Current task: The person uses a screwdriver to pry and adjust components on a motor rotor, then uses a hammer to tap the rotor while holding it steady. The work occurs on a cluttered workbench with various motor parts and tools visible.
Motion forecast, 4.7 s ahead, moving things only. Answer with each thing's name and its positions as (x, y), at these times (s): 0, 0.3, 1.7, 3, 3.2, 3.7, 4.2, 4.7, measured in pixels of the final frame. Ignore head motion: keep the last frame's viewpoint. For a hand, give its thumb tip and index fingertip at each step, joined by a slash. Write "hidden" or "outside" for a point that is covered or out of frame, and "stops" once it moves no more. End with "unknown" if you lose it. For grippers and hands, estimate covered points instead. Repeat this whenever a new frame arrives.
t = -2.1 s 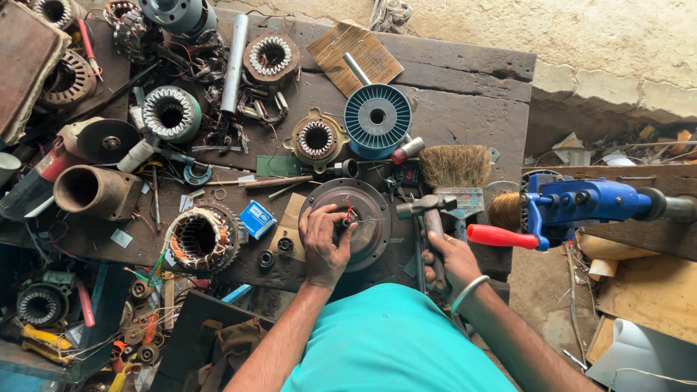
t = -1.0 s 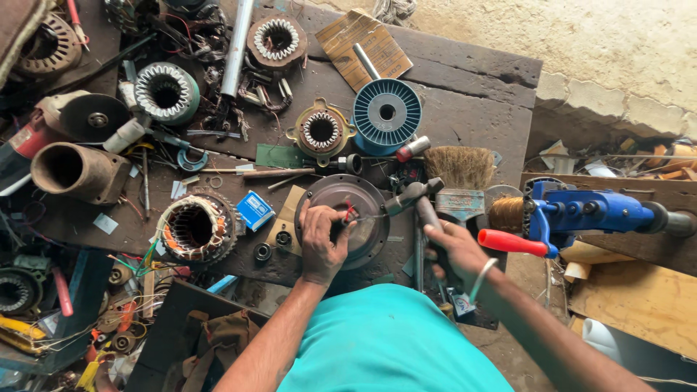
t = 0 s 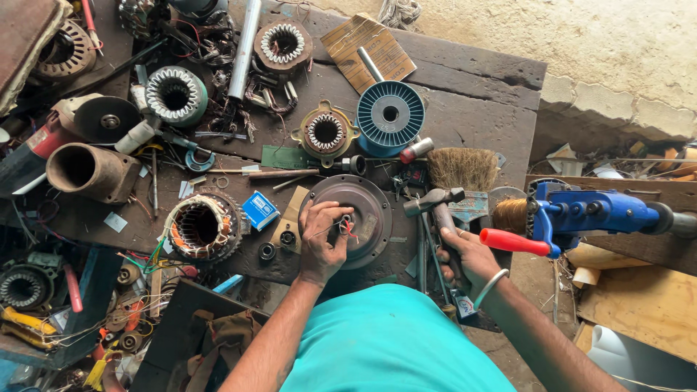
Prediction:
ball-peen hammer with dark handle: (445, 228) (445, 230) (446, 226) (464, 224) (460, 228) (452, 230) stops
left hand: (350, 225)/(350, 212) (352, 222)/(349, 213) (354, 223)/(346, 217) (361, 224)/(335, 223) (364, 226)/(332, 217) (355, 229)/(347, 206) (359, 225)/(349, 216) (368, 229)/(340, 213)
right hand: (445, 229)/(439, 236) (443, 232)/(439, 242) (444, 229)/(434, 231) (463, 226)/(448, 227) (462, 229)/(447, 229) (454, 231)/(440, 233) stops

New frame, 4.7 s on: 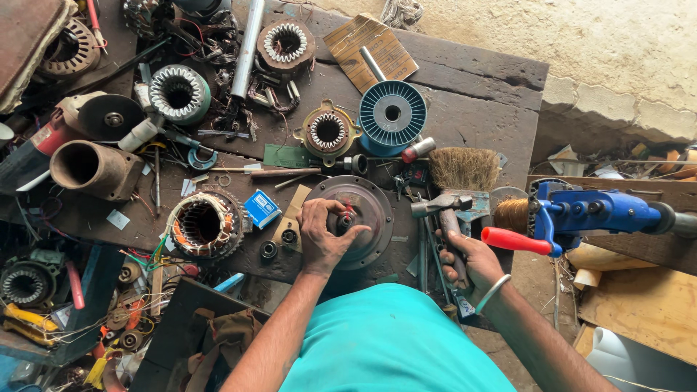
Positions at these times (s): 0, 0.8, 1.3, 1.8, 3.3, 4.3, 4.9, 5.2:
ball-peen hammer with dark handle: (451, 231) (448, 236) (448, 235) (451, 232) (441, 249) (438, 247) (443, 242) (471, 230)
left hand: (369, 228)/(341, 212) (368, 226)/(344, 212) (366, 227)/(349, 210) (361, 223)/(347, 211) (364, 222)/(336, 214) (351, 229)/(347, 212) (353, 220)/(341, 214) (350, 219)/(336, 215)
right hand: (453, 233)/(439, 235) (449, 237)/(435, 241) (449, 237)/(435, 239) (453, 235)/(439, 236) (441, 251)/(427, 252) (438, 250)/(425, 249) (442, 244)/(429, 246) (463, 232)/(450, 232)

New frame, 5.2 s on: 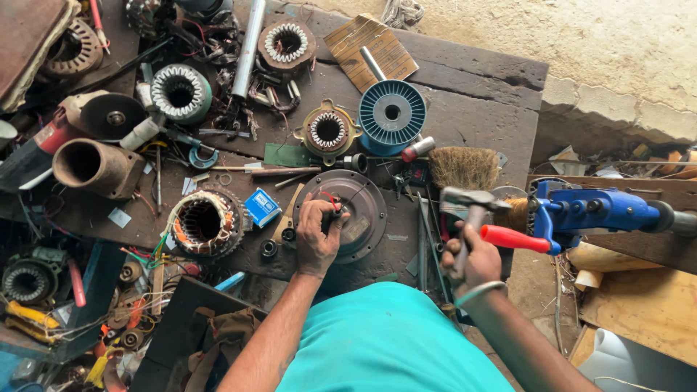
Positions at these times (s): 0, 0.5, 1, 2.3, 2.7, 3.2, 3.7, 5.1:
ball-peen hammer with dark handle: (470, 226) (434, 237) (432, 245) (453, 232) (425, 237) (432, 242) stops
left hand: (350, 213)/(335, 209) (350, 211)/(324, 209) (343, 215)/(339, 207) (342, 210)/(335, 207) (340, 211)/(329, 207) (349, 224)/(327, 199) (335, 216)/(333, 204) (354, 217)/(325, 206)
right hand: (462, 227)/(449, 228) (430, 241)/(421, 241) (431, 246)/(420, 248) (453, 234)/(442, 234) (419, 240)/(410, 241) (429, 243)/(418, 245) stops

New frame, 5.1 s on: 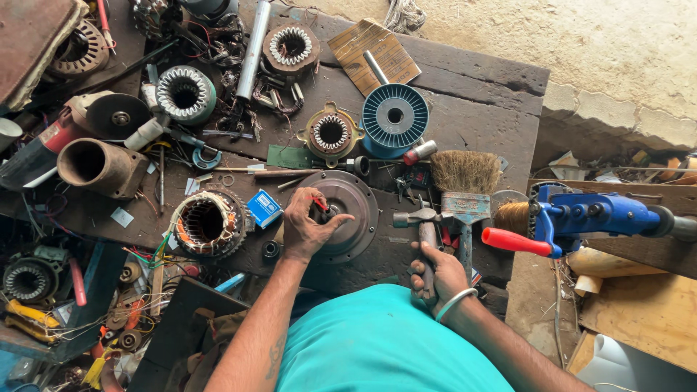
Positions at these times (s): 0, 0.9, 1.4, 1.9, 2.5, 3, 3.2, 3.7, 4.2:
ball-peen hammer with dark handle: (428, 243) (431, 242) (427, 241) (454, 229) (425, 240) (423, 239) (423, 239) (421, 240) (413, 225)
left hand: (353, 216)/(324, 206) (348, 238)/(347, 206) (336, 213)/(331, 210) (335, 212)/(330, 209) (345, 214)/(315, 211) (338, 227)/(327, 202) (336, 225)/(328, 201) (333, 225)/(330, 216) (349, 247)/(307, 184)
right hand: (426, 243)/(414, 246) (428, 242)/(417, 245) (425, 241)/(413, 244) (439, 228)/(430, 232) (421, 240)/(411, 243) (419, 240)/(409, 244) (419, 241)/(410, 244) (418, 242)/(408, 245) (404, 248)/(408, 238)

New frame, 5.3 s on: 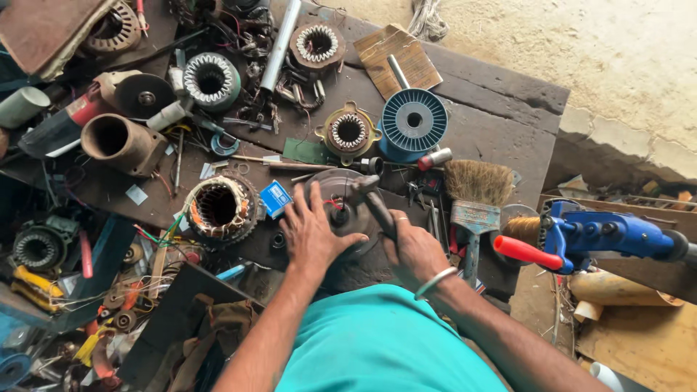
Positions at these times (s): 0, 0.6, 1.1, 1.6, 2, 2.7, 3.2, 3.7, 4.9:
ball-peen hammer with dark handle: (380, 212) (376, 216) (381, 208) (381, 217) (403, 207) (418, 218) (416, 219) (420, 220) (445, 242)
left hand: (364, 238)/(311, 180) (360, 246)/(315, 182) (358, 251)/(309, 199) (363, 245)/(316, 182) (352, 214)/(339, 186) (363, 210)/(333, 198) (361, 210)/(337, 196) (359, 207)/(340, 194) (290, 184)/(297, 186)
right hand: (388, 236)/(391, 212) (386, 237)/(390, 212) (390, 235)/(393, 212) (391, 239)/(396, 216) (401, 232)/(407, 217) (412, 240)/(419, 236) (409, 241)/(415, 238) (412, 242)/(419, 236) (439, 264)/(445, 253)

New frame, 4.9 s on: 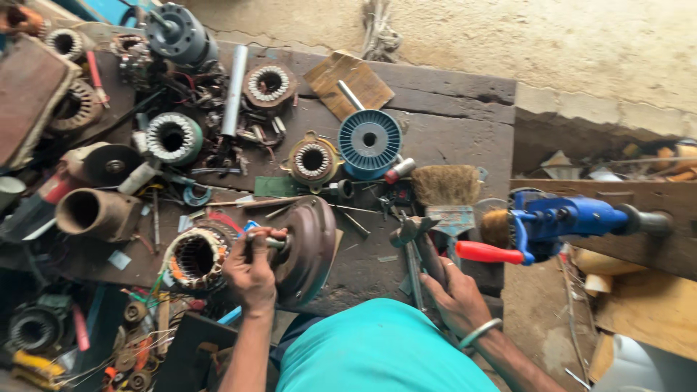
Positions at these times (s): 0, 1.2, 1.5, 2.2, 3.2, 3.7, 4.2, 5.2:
round maroon fan motor with shaft and red wires: (302, 250) (294, 279) (291, 281) (319, 259) (326, 260) stops
ball-peen hammer with dark handle: (428, 255) (395, 294) (395, 282) (432, 269) (423, 270) (423, 271) (424, 272) (410, 248)
left hand: (260, 233)/(268, 233) (274, 263)/(295, 264) (270, 260)/(290, 262) (327, 253)/(323, 245) (346, 262)/(320, 248) (345, 261)/(320, 248) (342, 258)/(321, 248) (331, 257)/(324, 250)
right hand: (425, 279)/(430, 265) (404, 329)/(394, 293) (407, 312)/(396, 286) (436, 294)/(434, 279) (425, 293)/(424, 288) (425, 293)/(422, 286) (425, 293)/(424, 289) (408, 250)/(400, 260)

